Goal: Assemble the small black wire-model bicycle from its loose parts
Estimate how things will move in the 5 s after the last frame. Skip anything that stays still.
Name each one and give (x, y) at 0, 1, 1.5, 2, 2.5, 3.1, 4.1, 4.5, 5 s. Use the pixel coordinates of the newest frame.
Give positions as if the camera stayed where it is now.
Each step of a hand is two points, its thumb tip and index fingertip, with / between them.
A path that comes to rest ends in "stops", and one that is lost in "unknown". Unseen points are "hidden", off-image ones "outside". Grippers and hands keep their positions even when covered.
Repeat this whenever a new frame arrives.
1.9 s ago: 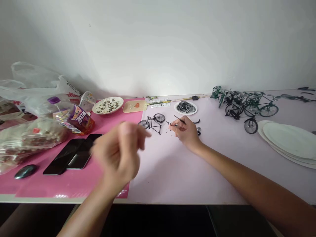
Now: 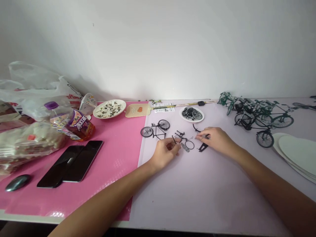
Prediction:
thin small screwdriver: (203, 136) (193, 140) (193, 140) (193, 141) (193, 141) (194, 140) stops
left hand: (181, 145)/(180, 147) (189, 149)/(188, 145) (189, 148)/(188, 149) (188, 148)/(188, 149) (190, 150)/(187, 148) (191, 149)/(188, 149) (181, 142)/(180, 145) (182, 143)/(180, 148) (181, 143)/(178, 150)
right hand: (196, 137)/(197, 139) (192, 140)/(189, 143) (196, 142)/(187, 146) (196, 141)/(188, 147) (188, 140)/(186, 143) (188, 140)/(186, 140) stops

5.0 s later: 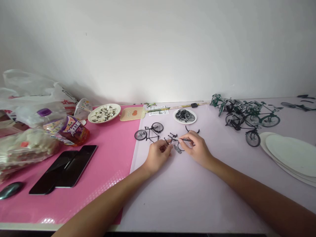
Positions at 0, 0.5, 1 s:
left hand: (173, 145)/(170, 152) (174, 147)/(176, 148) (169, 144)/(172, 145)
right hand: (180, 140)/(180, 141) (183, 139)/(184, 144) (185, 135)/(188, 145)

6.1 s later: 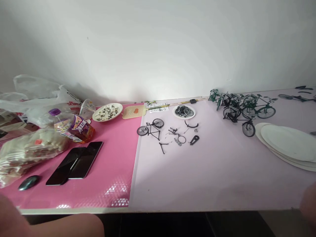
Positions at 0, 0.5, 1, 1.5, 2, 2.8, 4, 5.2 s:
black miniature bicycle frame with front wheel: (155, 128) (155, 128) (156, 128) (156, 125) (163, 124) (164, 124) (161, 123) (162, 126)
small black V-shaped rear fork: (162, 146) (162, 146) (165, 149) (166, 140) (169, 136) (173, 134) (169, 132) (169, 133)

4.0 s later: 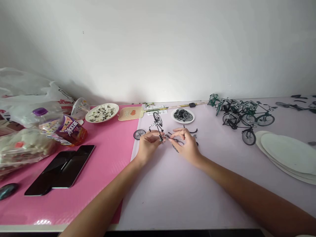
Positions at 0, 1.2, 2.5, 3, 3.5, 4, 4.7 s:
thin small screwdriver: (184, 131) (184, 131) hidden hidden hidden hidden (182, 139)

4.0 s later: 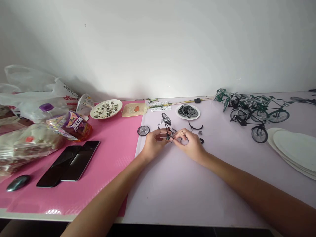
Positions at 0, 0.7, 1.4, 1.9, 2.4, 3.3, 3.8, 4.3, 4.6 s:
small black V-shaped rear fork: (171, 135) (172, 136) (169, 136) (164, 135) (164, 135) (171, 139) (175, 135) stops
thin small screwdriver: hidden (187, 135) (181, 138) (177, 139) (179, 131) (184, 128) (187, 128) stops
left hand: (174, 138)/(171, 134) (173, 137)/(171, 133) (170, 136)/(169, 132) (165, 133)/(165, 129) (165, 133)/(165, 130) (174, 138)/(171, 134) stops
right hand: (175, 139)/(184, 142) (178, 135)/(185, 140) (174, 138)/(176, 140) (172, 140)/(173, 141) (178, 134)/(177, 137) (183, 129)/(181, 131) (179, 131)/(182, 133) (178, 133)/(183, 135) (177, 133)/(185, 137)

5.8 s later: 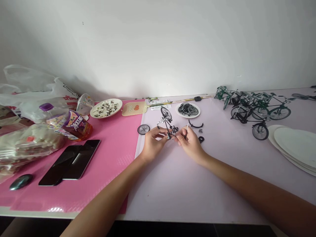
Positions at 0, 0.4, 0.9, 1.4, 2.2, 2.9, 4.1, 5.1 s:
thin small screwdriver: (187, 130) (187, 130) (186, 130) (185, 132) (189, 122) stops
right hand: (176, 133)/(185, 136) (175, 134)/(185, 136) (175, 134)/(185, 136) (176, 132)/(184, 137) (178, 133)/(177, 135) (178, 133)/(177, 135) (176, 134)/(177, 137) (176, 134)/(184, 141)

